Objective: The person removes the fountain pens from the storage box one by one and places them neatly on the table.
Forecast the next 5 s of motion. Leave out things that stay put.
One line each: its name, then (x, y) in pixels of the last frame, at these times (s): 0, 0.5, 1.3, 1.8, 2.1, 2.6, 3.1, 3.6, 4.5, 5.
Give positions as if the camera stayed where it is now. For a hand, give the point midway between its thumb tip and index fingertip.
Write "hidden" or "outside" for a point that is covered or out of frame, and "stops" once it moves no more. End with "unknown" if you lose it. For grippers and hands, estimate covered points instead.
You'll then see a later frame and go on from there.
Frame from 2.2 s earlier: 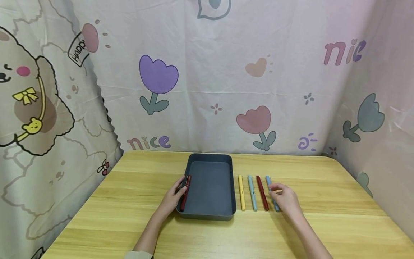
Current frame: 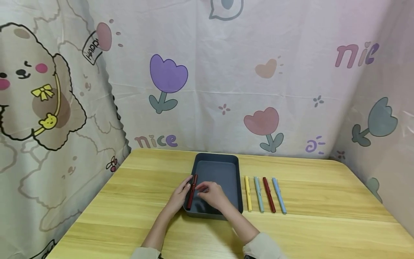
dark red fountain pen: (192, 192) (192, 192) (194, 192) (196, 191) (196, 190) (198, 190) (200, 190) (203, 190) (216, 185) (226, 185)
right hand: (192, 194) (187, 194) (187, 196) (188, 194) (187, 197) (190, 197) (192, 194) (196, 192) (210, 188) (220, 187)

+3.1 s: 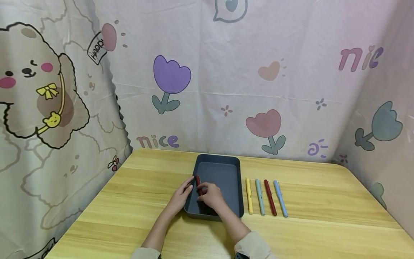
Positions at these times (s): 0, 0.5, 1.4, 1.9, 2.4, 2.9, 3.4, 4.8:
dark red fountain pen: (201, 191) (204, 191) (217, 186) (228, 186) (240, 186) (254, 187) (270, 190) (294, 197)
right hand: (193, 195) (197, 193) (211, 189) (222, 189) (234, 189) (249, 190) (266, 193) (290, 200)

